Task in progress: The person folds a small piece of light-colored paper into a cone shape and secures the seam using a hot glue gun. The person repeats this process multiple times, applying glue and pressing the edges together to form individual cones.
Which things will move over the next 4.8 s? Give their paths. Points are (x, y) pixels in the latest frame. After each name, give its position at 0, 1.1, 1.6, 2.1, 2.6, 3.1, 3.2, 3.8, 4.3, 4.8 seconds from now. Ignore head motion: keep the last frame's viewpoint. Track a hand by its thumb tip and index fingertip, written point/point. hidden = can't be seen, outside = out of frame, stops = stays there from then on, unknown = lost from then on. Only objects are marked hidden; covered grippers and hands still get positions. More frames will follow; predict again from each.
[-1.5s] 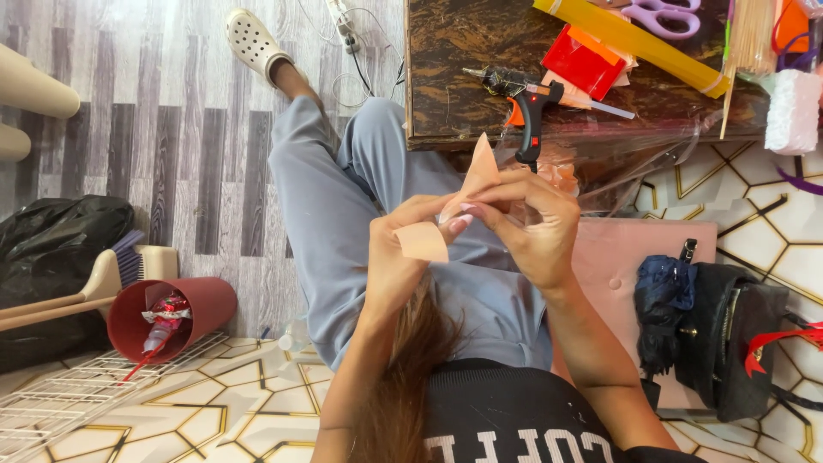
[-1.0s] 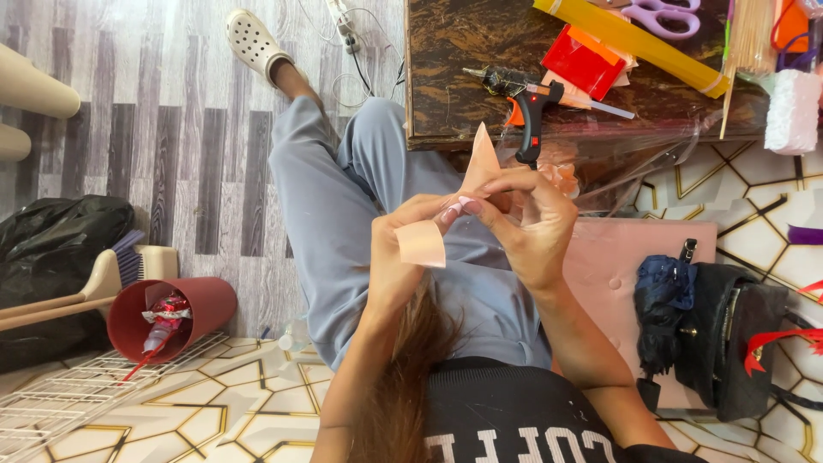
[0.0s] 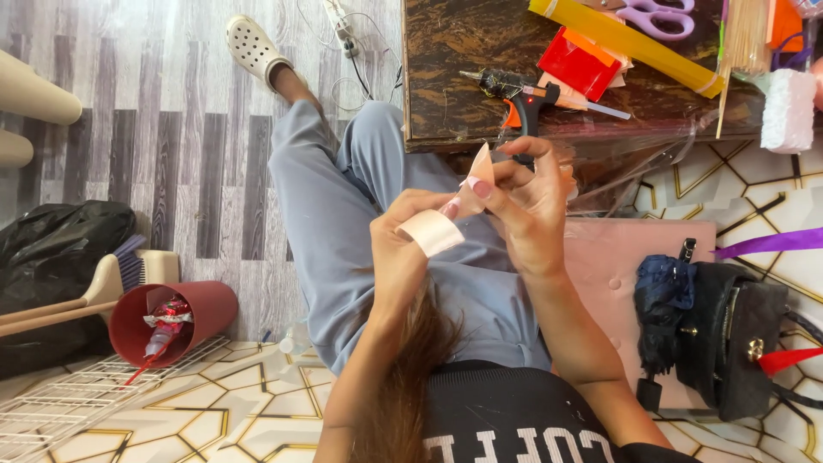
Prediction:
black and orange hot glue gun: (521, 95) (513, 92) (541, 100) (556, 109) (534, 128) (524, 132) (524, 133) (540, 133) stops
peach paper piece: (477, 180) (436, 166) (436, 174) (439, 170) (444, 173) (445, 175) (445, 176) (442, 177) (441, 177) (432, 176)
peach paper piece: (431, 233) (400, 201) (401, 200) (404, 203) (412, 207) (413, 208) (413, 208) (409, 207) (406, 208) (401, 214)
left hand: (463, 207)/(457, 199) (422, 178)/(427, 193) (421, 179)/(422, 178) (421, 174)/(423, 172) (426, 174)/(425, 171) (428, 176)/(426, 175) (427, 177)/(427, 175) (423, 179)/(423, 178) (423, 180)/(424, 181) (413, 181)/(414, 180)
right hand: (470, 185)/(504, 149) (486, 116)/(535, 113) (518, 131)/(564, 120) (533, 147)/(556, 118) (511, 156)/(535, 142) (502, 159)/(533, 146) (504, 159)/(535, 146) (518, 163)/(546, 150) (521, 162)/(550, 148) (525, 165)/(557, 152)

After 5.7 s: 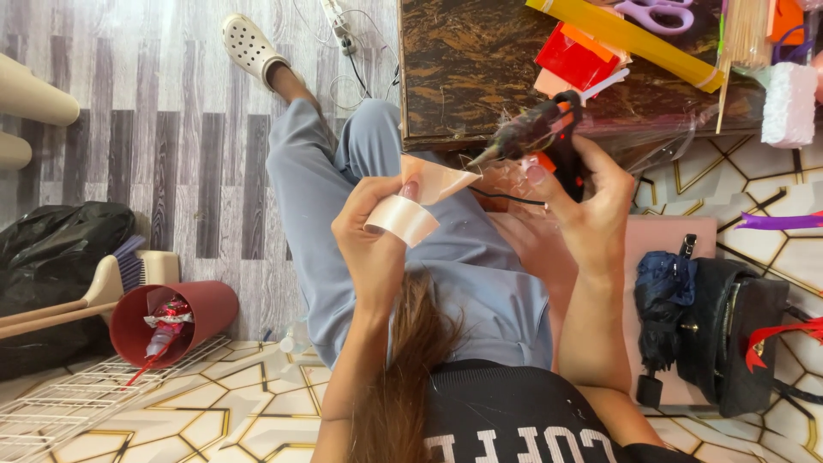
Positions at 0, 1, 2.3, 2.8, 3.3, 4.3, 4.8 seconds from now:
black and orange hot glue gun: (547, 130) (535, 131) (478, 98) stops
peach paper piece: (436, 180) (433, 180) (454, 190) (477, 199) (473, 200) (484, 209) (497, 213)
peach paper piece: (401, 220) (397, 222) (403, 196) (412, 217) (422, 241) (433, 276) (432, 266)
left hand: (414, 181)/(416, 182) (410, 183)/(410, 182) (434, 189)/(440, 181) (471, 230)/(455, 267) (462, 228)/(462, 254) (478, 245)/(486, 247) (481, 241)/(484, 224)
right hand: (528, 171)/(549, 150) (518, 165)/(544, 143) (489, 211)/(494, 218) (505, 238)/(502, 236) (491, 239)/(489, 250) (490, 237)/(546, 230) (485, 228)/(542, 203)

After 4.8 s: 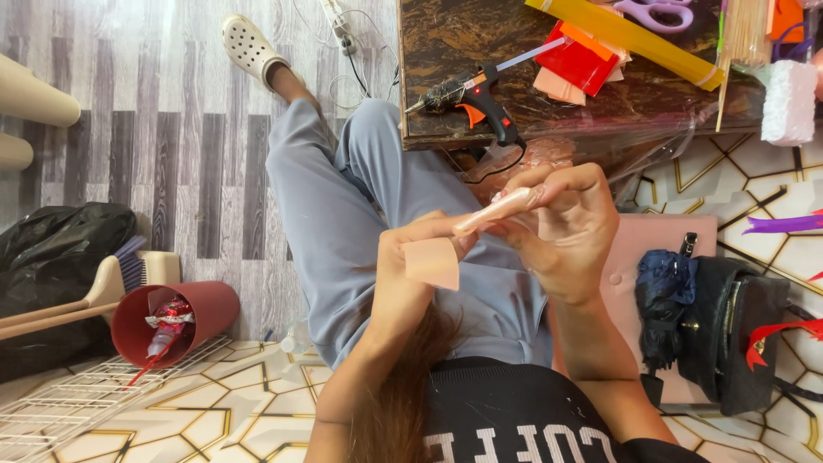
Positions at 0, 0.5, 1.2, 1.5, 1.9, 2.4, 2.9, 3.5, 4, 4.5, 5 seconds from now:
peach paper piece: (495, 210) (479, 178) (469, 179) (467, 181) (476, 207) (480, 220) (476, 215) (479, 207) (479, 206) (479, 202) (561, 182)
peach paper piece: (431, 262) (431, 201) (423, 204) (426, 210) (450, 223) (446, 230) (449, 233) (449, 239) (449, 239) (442, 215) (424, 189)
left hand: (479, 237)/(482, 221) (471, 193)/(469, 178) (465, 179)/(465, 180) (460, 180)/(461, 181) (479, 198)/(482, 196) (473, 205)/(481, 202) (481, 211)/(481, 205) (469, 206)/(467, 191) (467, 204)/(466, 195) (463, 193)/(462, 185) (422, 179)/(456, 177)
right hand: (483, 225)/(540, 200) (469, 207)/(517, 172) (472, 209)/(499, 162) (480, 191)/(475, 174) (485, 191)/(482, 180) (493, 206)/(486, 194) (499, 203)/(488, 191) (486, 192)/(489, 197) (481, 197)/(483, 202) (493, 201)/(490, 202) (568, 184)/(573, 181)

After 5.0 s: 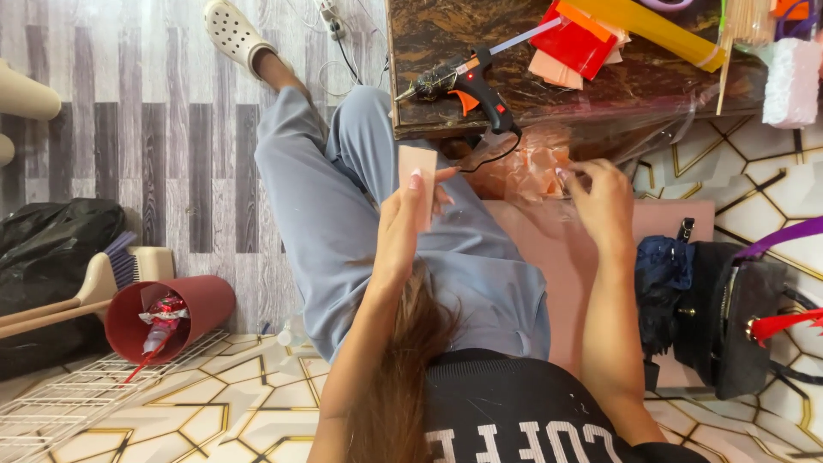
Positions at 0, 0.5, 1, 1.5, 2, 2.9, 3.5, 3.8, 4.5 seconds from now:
black and orange hot glue gun: (468, 81) (468, 81) (463, 80) (481, 86) (491, 121) (507, 117) (508, 115) (510, 118) (514, 150)
peach paper piece: (417, 184) (417, 192) (424, 197) (404, 180) (414, 184) (411, 194) (414, 195) (419, 199) (388, 179)
left hand: (414, 173)/(449, 171) (417, 178)/(422, 185) (419, 181)/(416, 176) (401, 168)/(401, 162) (407, 168)/(391, 155) (406, 180)/(384, 168) (410, 179)/(387, 170) (414, 185)/(397, 176) (377, 160)/(355, 153)
right hand: (564, 174)/(569, 171) (627, 157)/(629, 173) (456, 113)/(495, 89) (475, 117)/(502, 88) (480, 151)/(506, 112) (495, 136)/(532, 145) (495, 131)/(537, 133) (495, 130)/(541, 132) (504, 168)/(534, 171)

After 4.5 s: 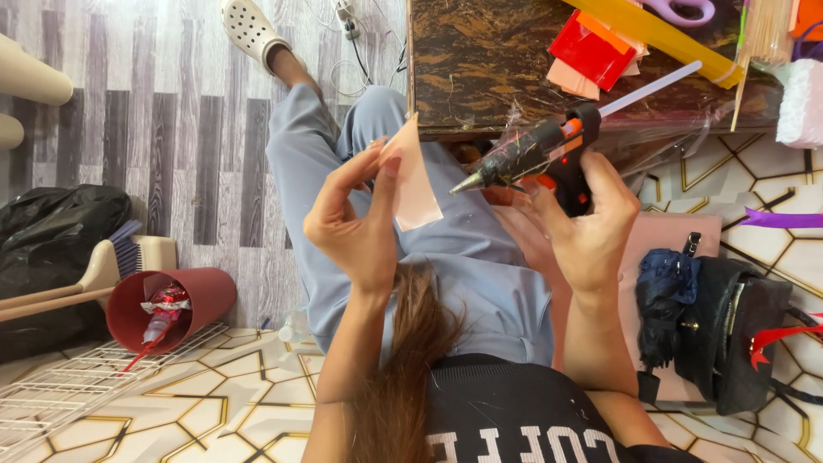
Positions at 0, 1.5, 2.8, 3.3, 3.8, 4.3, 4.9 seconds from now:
black and orange hot glue gun: (547, 152) (532, 185) (553, 113) (543, 72) (526, 74) (532, 76) (532, 76)
peach paper piece: (410, 176) (395, 169) (406, 190) (424, 217) (400, 185) (434, 184) (488, 191)
left hand: (400, 157)/(379, 149) (384, 158)/(354, 140) (387, 176)/(354, 158) (397, 197)/(370, 185) (385, 166)/(367, 147) (430, 164)/(402, 142) (468, 199)/(488, 184)
right hand: (524, 172)/(554, 175) (527, 194)/(552, 199) (536, 134)/(574, 116) (537, 96)/(568, 72) (508, 96)/(549, 71) (466, 226)/(478, 179) (481, 211)/(491, 202)

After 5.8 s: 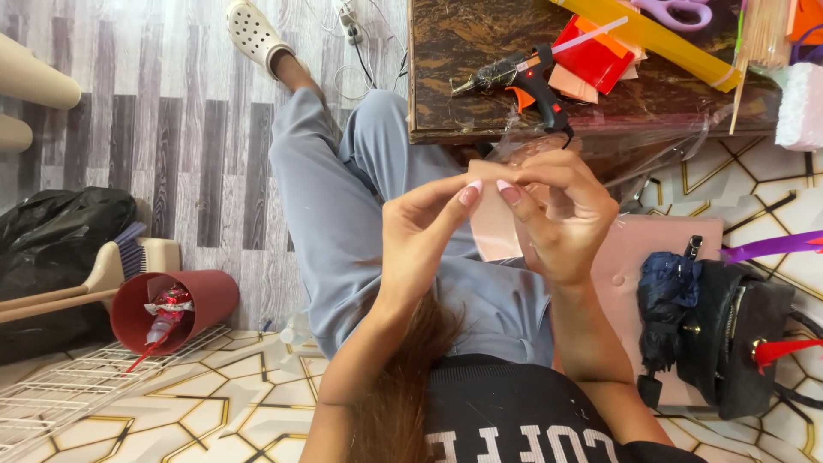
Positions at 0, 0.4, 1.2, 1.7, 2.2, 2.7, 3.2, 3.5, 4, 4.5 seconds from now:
peach paper piece: (494, 210) (481, 217) (477, 225) (482, 240) (484, 241) (480, 203) (487, 188) (496, 175) stops
left hand: (482, 187)/(485, 174) (470, 185)/(486, 180) (470, 201)/(480, 202) (478, 213)/(489, 213) (485, 224)/(490, 223) (471, 216)/(475, 210) (476, 220)/(478, 199) (473, 220)/(479, 200) (487, 222)/(482, 204) (477, 218)/(473, 205)
right hand: (503, 184)/(516, 173) (489, 195)/(492, 195) (507, 220)/(496, 173) (470, 201)/(473, 191) (474, 194)/(482, 191) (508, 163)/(513, 131) (488, 223)/(490, 214) (487, 213)/(496, 202) (482, 211)/(492, 196) (479, 194)/(537, 175)

